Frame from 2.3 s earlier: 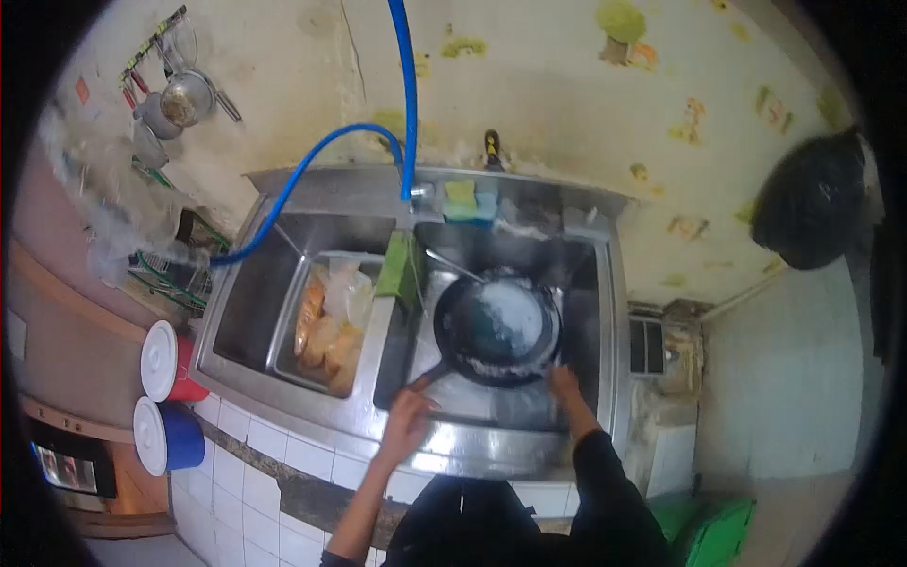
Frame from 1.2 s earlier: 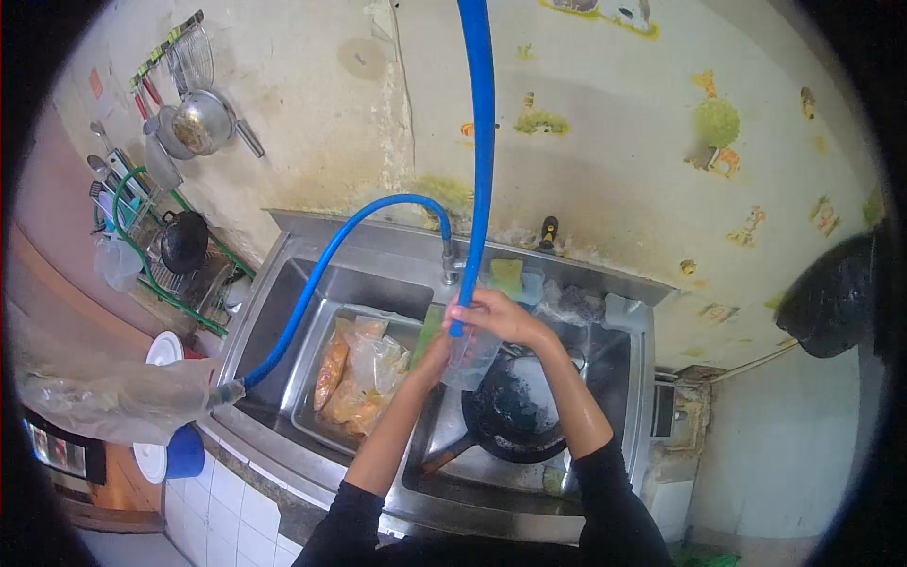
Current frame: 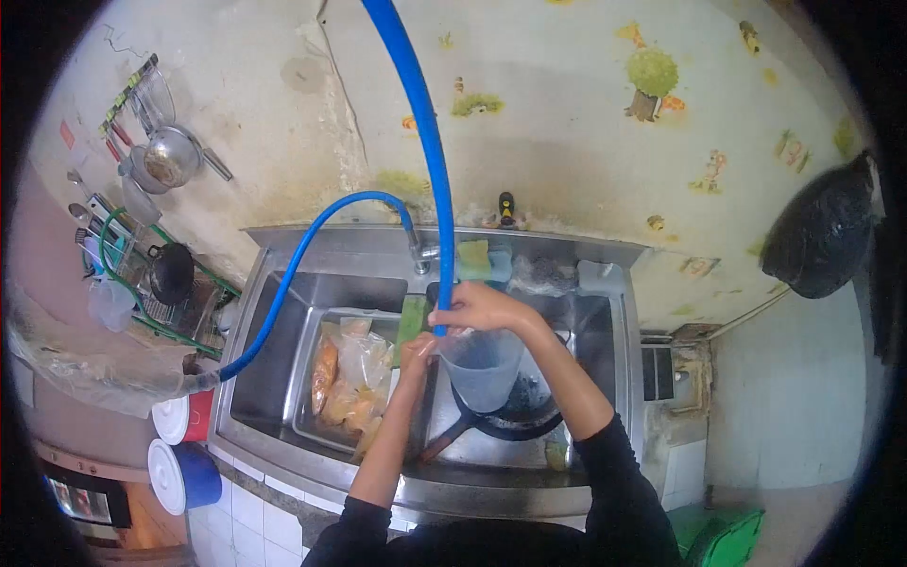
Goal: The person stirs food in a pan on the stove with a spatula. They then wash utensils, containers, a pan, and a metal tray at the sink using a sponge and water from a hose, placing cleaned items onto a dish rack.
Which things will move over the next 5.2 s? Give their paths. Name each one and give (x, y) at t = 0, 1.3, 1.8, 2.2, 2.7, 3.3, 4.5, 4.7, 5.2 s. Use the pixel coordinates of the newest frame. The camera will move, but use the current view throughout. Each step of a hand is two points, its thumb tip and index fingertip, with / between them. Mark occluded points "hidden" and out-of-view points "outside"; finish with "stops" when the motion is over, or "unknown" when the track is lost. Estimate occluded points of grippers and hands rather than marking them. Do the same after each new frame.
blue water hose: (432, 156) (486, 166) (473, 176) (484, 171) (492, 175) (498, 174) (460, 179) (467, 183) (485, 177)
clear plastic measuring jug: (482, 370) (450, 365) (482, 381) (475, 368) (486, 370) (508, 357) (505, 398) (503, 401) (497, 378)
left hand: (435, 340)/(438, 346) (432, 349)/(423, 351) (443, 343)/(438, 356) (435, 370)/(449, 379) (437, 363)/(451, 373) (485, 383)/(474, 366) (462, 396)/(457, 378) (453, 377)/(458, 388) (452, 386)/(459, 388)
right hand: (436, 319)/(447, 323) (480, 336)/(487, 340) (472, 332)/(479, 339) (482, 348)/(490, 352) (480, 337)/(488, 341) (487, 336)/(493, 343) (461, 345)/(478, 344) (469, 346)/(482, 349) (490, 343)/(487, 348)

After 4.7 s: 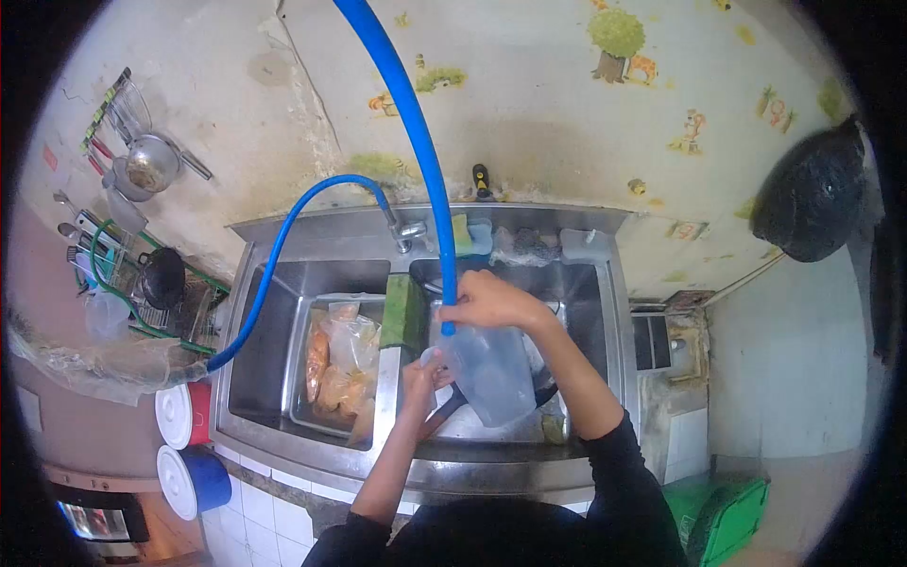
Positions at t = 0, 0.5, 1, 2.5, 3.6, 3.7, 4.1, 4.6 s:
blue water hose: (427, 156) (442, 150) (446, 144) (439, 152) outside (175, 312) stops
clear plastic measuring jug: (489, 374) (484, 352) (489, 344) (492, 373) (450, 374) (427, 391) (219, 377) (75, 322)
left hand: (437, 352)/(443, 363) (440, 363)/(448, 364) (453, 348)/(457, 347) (446, 353)/(448, 367) (410, 398)/(434, 399) (390, 411)/(405, 411) (194, 404)/(207, 397) (156, 423)/(161, 415)
right hand: (442, 317)/(458, 321) (465, 313)/(464, 319) (465, 307)/(472, 310) (469, 313)/(473, 314) (453, 318)/(455, 317) (432, 332)/(435, 323) (214, 343)/(216, 341) (84, 343)/(81, 343)

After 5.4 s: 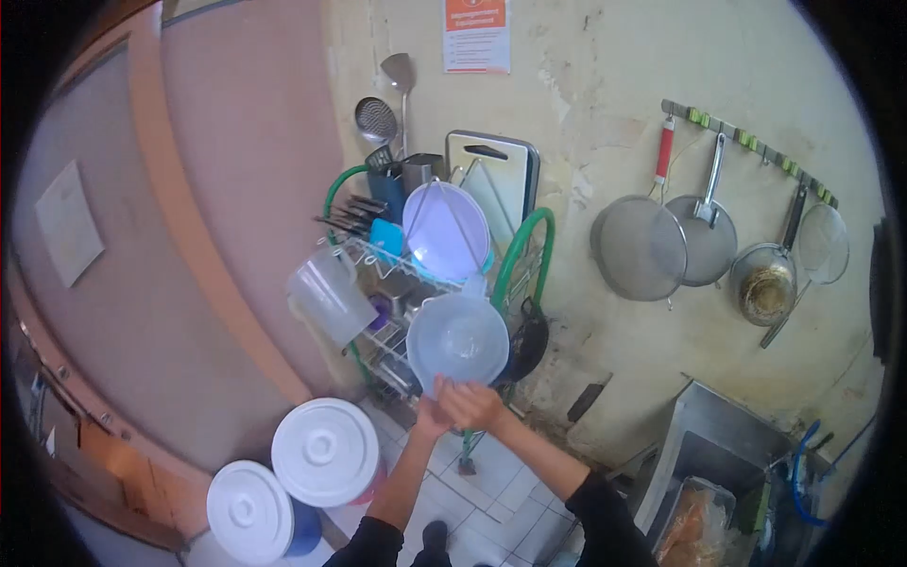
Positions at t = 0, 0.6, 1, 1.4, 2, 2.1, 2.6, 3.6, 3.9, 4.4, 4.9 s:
clear plastic measuring jug: (458, 342) (463, 324) (439, 305) (453, 311) (445, 328) stops
small black two-handled wok: hidden hidden hidden hidden hidden hidden hidden (797, 524) (782, 532) (781, 540) (780, 541)
yellow-green sponge: (797, 469) (797, 469) (797, 469) (797, 469) (797, 469) (797, 469) (797, 469) (802, 462) (805, 460) (773, 541) (772, 555)
left hand: (442, 389)/(452, 382) (434, 358)/(454, 351) (405, 340)/(437, 348) (418, 359)/(443, 365) (530, 465)/(537, 468) (605, 501)/(606, 500) outside (795, 522)/(792, 518) (775, 537)/(773, 530) (765, 562)/(766, 553) outside/(765, 559)
right hand: (453, 398)/(444, 384) (438, 371)/(434, 355) (423, 299)/(433, 284) (422, 337)/(423, 313) (672, 564)/(680, 554) outside unknown

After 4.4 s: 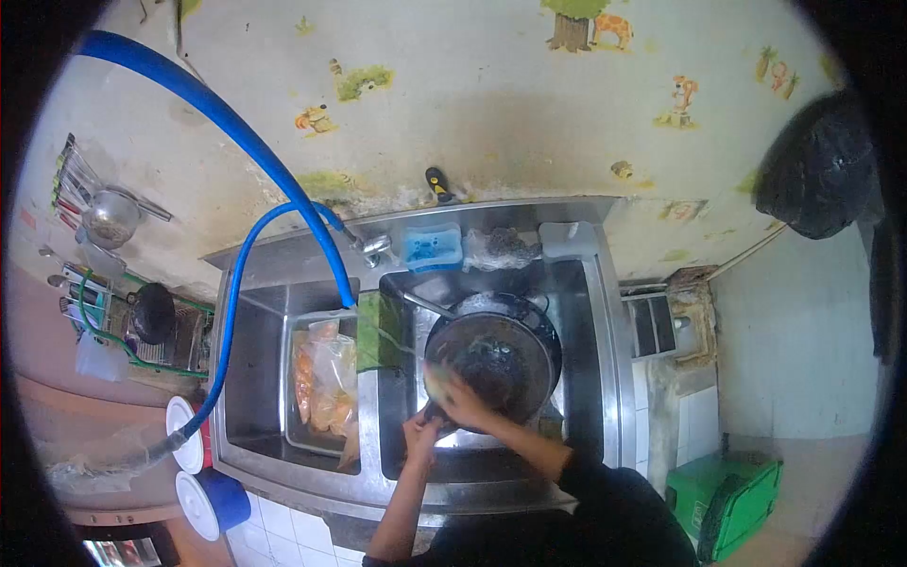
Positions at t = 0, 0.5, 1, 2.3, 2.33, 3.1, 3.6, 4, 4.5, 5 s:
blue water hose: (255, 149) (255, 149) (255, 149) (255, 149) (255, 149) (255, 149) (265, 138) (239, 143) (266, 127) (266, 134)
small black two-handled wok: (489, 371) (469, 378) (461, 386) (462, 394) (465, 395) (450, 385) (435, 358) (425, 368) (422, 365) (460, 358)
yellow-green sponge: (438, 383) (434, 413) (424, 421) (482, 382) (479, 367) (443, 266) (433, 243) stops
left hand: (439, 423)/(437, 403) (433, 442)/(422, 419) (425, 448)/(412, 424) (417, 454)/(404, 420) (421, 454)/(408, 420) (403, 410)/(395, 385) (384, 362)/(384, 341) (394, 332)/(380, 309) (397, 339)/(389, 334) (428, 342)/(417, 318)
right hand: (443, 398)/(432, 375) (438, 434)/(424, 404) (429, 439)/(416, 406) (484, 398)/(470, 364) (477, 390)/(466, 356) (449, 277)/(441, 249) (326, 300)/(344, 311) (348, 322)/(347, 323) (366, 315)/(370, 313) (367, 325)/(384, 315)

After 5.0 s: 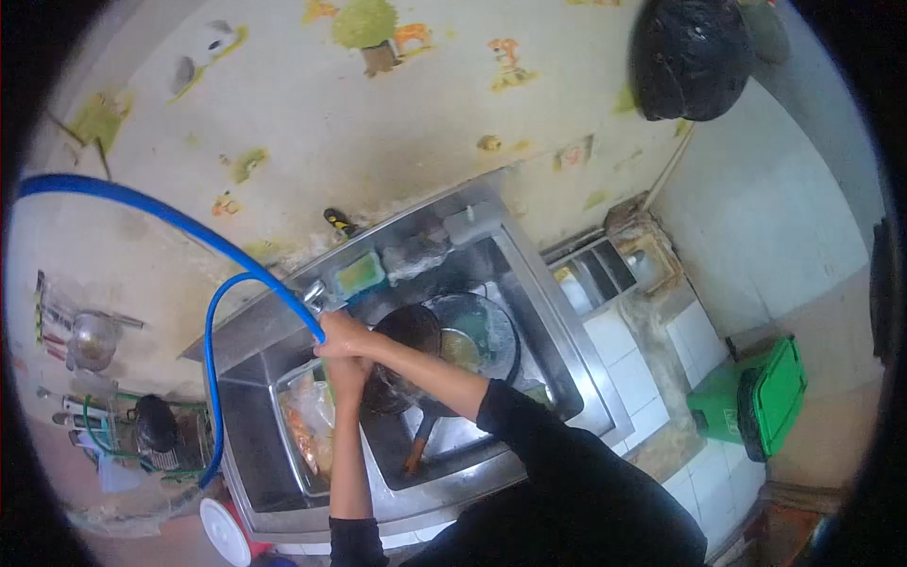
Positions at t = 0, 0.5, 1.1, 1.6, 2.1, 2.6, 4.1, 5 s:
blue water hose: (191, 227) (180, 211) (174, 204) (208, 187) (171, 235) (192, 241) (213, 219) (205, 232)
small black two-handled wok: (401, 354) (397, 370) (397, 366) (360, 375) (366, 328) (357, 311) (429, 359) (414, 377)
left hand: (369, 350)/(353, 333) (342, 336)/(337, 342) (312, 355)/(320, 371) (283, 373)/(294, 386) (290, 341)/(302, 356) (289, 297)/(298, 315) (394, 341)/(385, 343) (377, 371)/(363, 354)
right hand: (315, 351)/(327, 339) (317, 329)/(323, 323) (321, 325)/(327, 313) (323, 305)/(331, 297) (315, 375)/(324, 370) (353, 379)/(363, 372) (325, 339)/(335, 335) (341, 357)/(351, 355)

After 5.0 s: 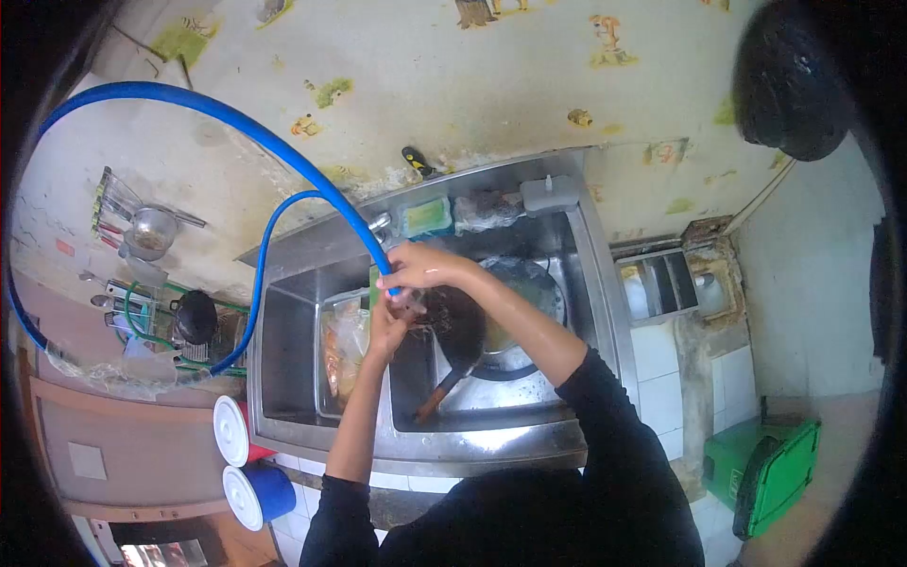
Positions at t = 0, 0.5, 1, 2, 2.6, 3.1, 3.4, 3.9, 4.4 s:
blue water hose: (276, 146) (272, 148) (259, 145) (310, 261) stops
small black two-handled wok: (448, 326) (442, 315) (445, 341) (321, 441) (242, 416) (161, 365) (178, 332) (179, 314) (177, 326)
left hand: (414, 310)/(406, 290) (402, 288)/(396, 276) (406, 299)/(397, 290) (292, 415)/(311, 399) (221, 425)/(233, 420) (171, 378)/(178, 369) (188, 352)/(194, 348) (186, 341)/(191, 339) (192, 340)/(198, 340)
right hand: (379, 286)/(391, 287) (375, 276)/(384, 270) (373, 312)/(375, 302) (301, 384)/(312, 372) (220, 373)/(225, 373) (151, 328)/(157, 328) (173, 302)/(175, 304) (182, 296)/(184, 293) (176, 317)/(176, 313)

